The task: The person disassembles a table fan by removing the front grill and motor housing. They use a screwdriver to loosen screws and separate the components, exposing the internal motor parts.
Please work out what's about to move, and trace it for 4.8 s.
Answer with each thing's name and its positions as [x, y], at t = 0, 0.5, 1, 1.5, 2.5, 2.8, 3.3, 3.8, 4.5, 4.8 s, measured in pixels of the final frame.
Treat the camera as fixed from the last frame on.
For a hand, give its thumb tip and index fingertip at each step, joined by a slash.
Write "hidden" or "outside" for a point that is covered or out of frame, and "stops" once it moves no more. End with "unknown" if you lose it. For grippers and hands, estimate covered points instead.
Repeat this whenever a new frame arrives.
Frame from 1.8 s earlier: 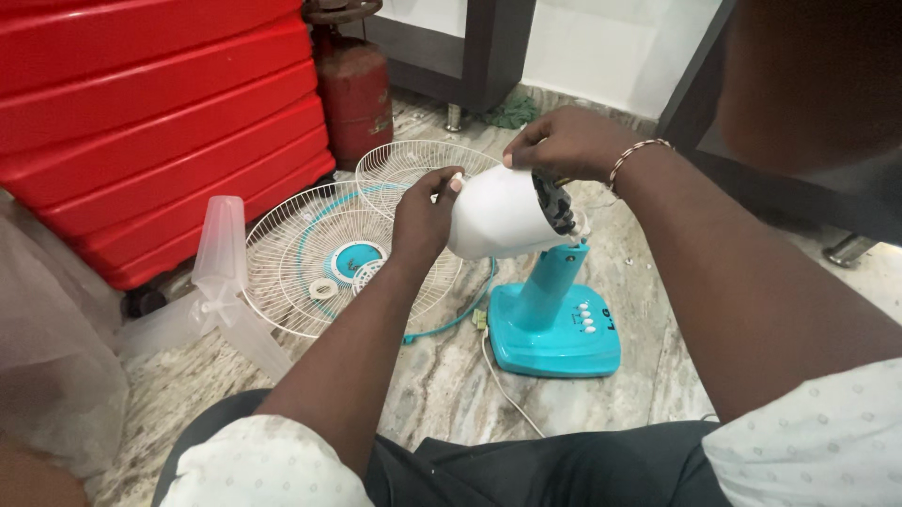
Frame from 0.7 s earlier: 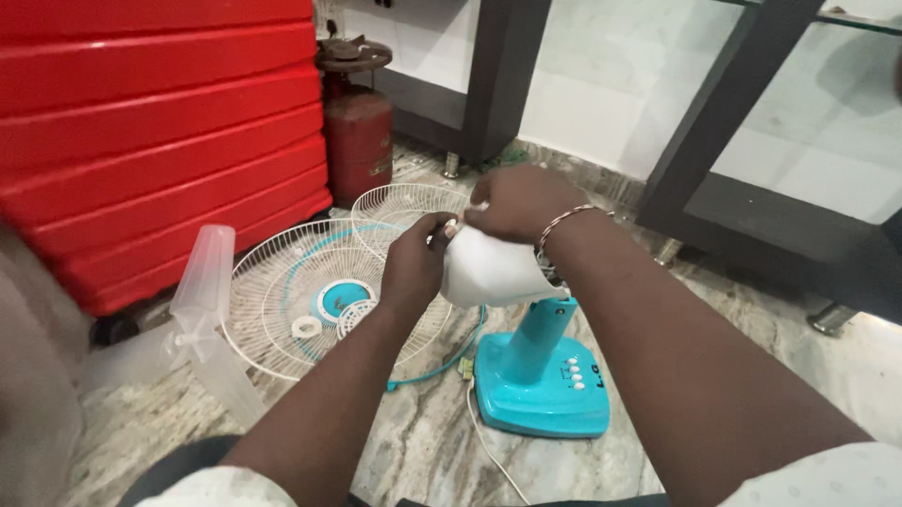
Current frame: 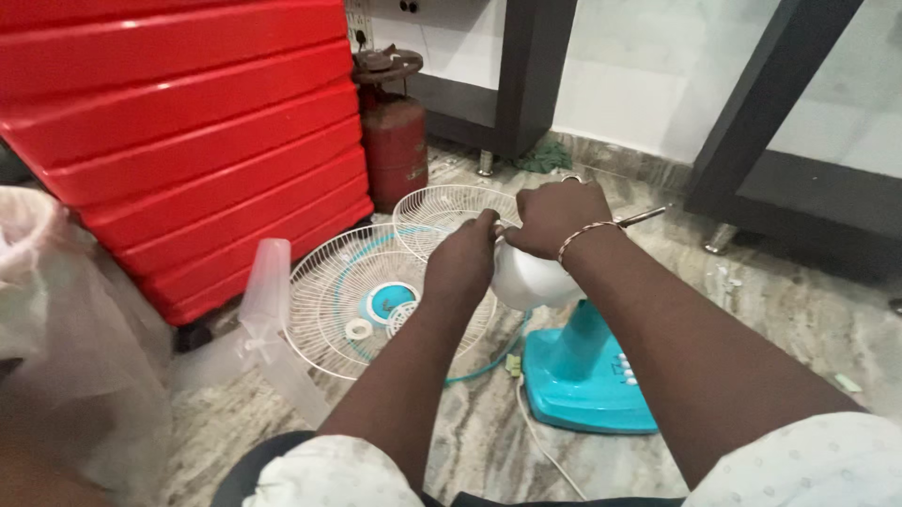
left hand: [492, 233]/[495, 223] [493, 238]/[496, 225] [490, 239]/[494, 227] [488, 237]/[491, 222] [482, 240]/[488, 225] [484, 238]/[490, 227] [489, 232]/[487, 223] [505, 214]/[497, 249] [500, 235]/[507, 222] [514, 246]/[504, 223]
right hand: [505, 239]/[531, 219] [510, 241]/[533, 223] [509, 240]/[532, 224] [503, 235]/[529, 217] [505, 236]/[526, 219] [506, 236]/[526, 220] [505, 233]/[525, 217] [519, 227]/[529, 224] [508, 265]/[519, 238] [516, 240]/[518, 234]

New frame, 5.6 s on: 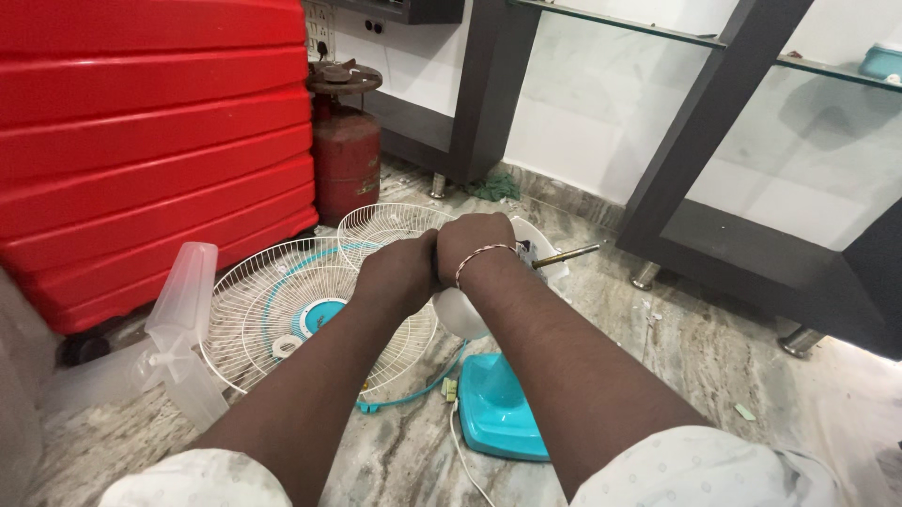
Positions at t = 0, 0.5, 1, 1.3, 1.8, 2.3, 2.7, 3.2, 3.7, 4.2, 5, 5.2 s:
left hand: [445, 275]/[438, 246] [445, 274]/[436, 248] [437, 257]/[434, 255] [435, 267]/[435, 254] [435, 260]/[437, 257] [438, 253]/[438, 257] [441, 250]/[437, 260] [438, 258]/[437, 257] [442, 256]/[438, 243] [440, 256]/[435, 244] [447, 272]/[439, 250] [448, 273]/[435, 253]

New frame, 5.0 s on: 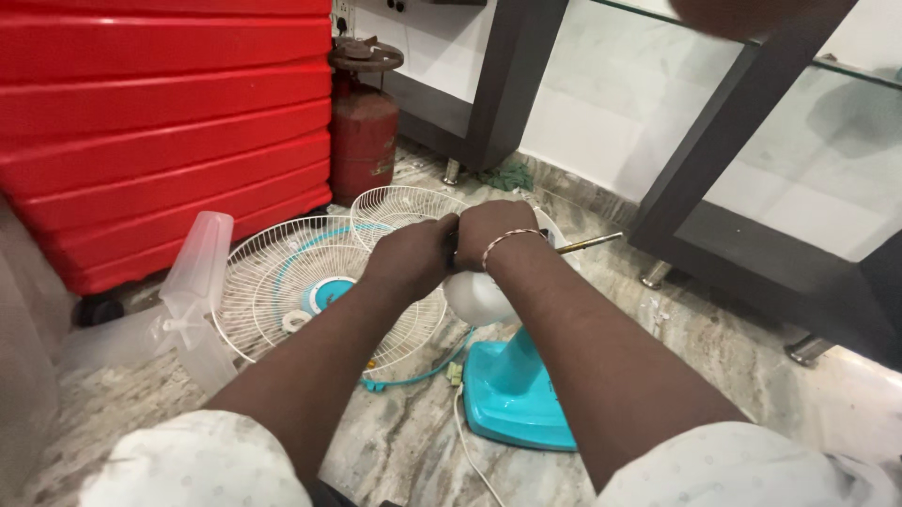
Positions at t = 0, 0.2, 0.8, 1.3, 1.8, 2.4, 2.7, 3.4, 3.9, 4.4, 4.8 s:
left hand: [461, 255]/[454, 233] [462, 257]/[450, 236] [454, 265]/[446, 268] [458, 231]/[456, 265] [448, 235]/[465, 246] [456, 238]/[475, 249] [449, 236]/[469, 250] [453, 197]/[480, 217] [448, 204]/[474, 219] [452, 208]/[476, 226] [451, 210]/[474, 231]
right hand: [458, 266]/[475, 245] [462, 263]/[477, 248] [463, 263]/[475, 244] [471, 246]/[478, 234] [462, 236]/[464, 237] [464, 240]/[466, 236] [465, 227]/[466, 222] [473, 243]/[477, 236] [471, 243]/[479, 239] [470, 248]/[481, 240] [470, 252]/[482, 244]

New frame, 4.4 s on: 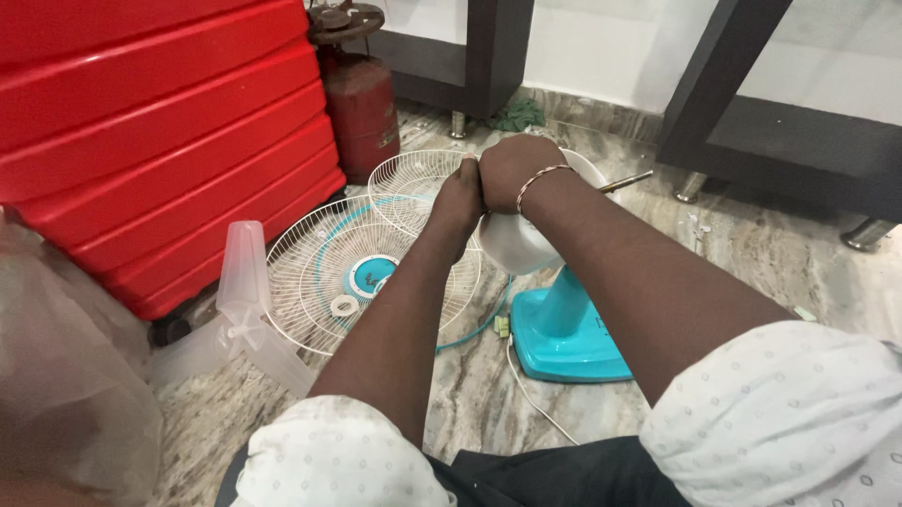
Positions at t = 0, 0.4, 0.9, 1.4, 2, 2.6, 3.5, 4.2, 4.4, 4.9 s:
left hand: [470, 159]/[497, 174] [469, 162]/[495, 180] [466, 151]/[491, 167] [460, 156]/[488, 170] [462, 157]/[490, 174] [455, 157]/[488, 170] [473, 184]/[489, 191] [480, 191]/[494, 190] [483, 190]/[488, 197] [486, 205]/[479, 190]
right hand: [495, 197]/[505, 187] [496, 201]/[506, 191] [486, 174]/[493, 176] [488, 185]/[492, 179] [490, 192]/[494, 183] [488, 192]/[488, 186] [488, 186]/[499, 187] [492, 210]/[504, 192] [495, 204]/[502, 191] [504, 204]/[511, 198]

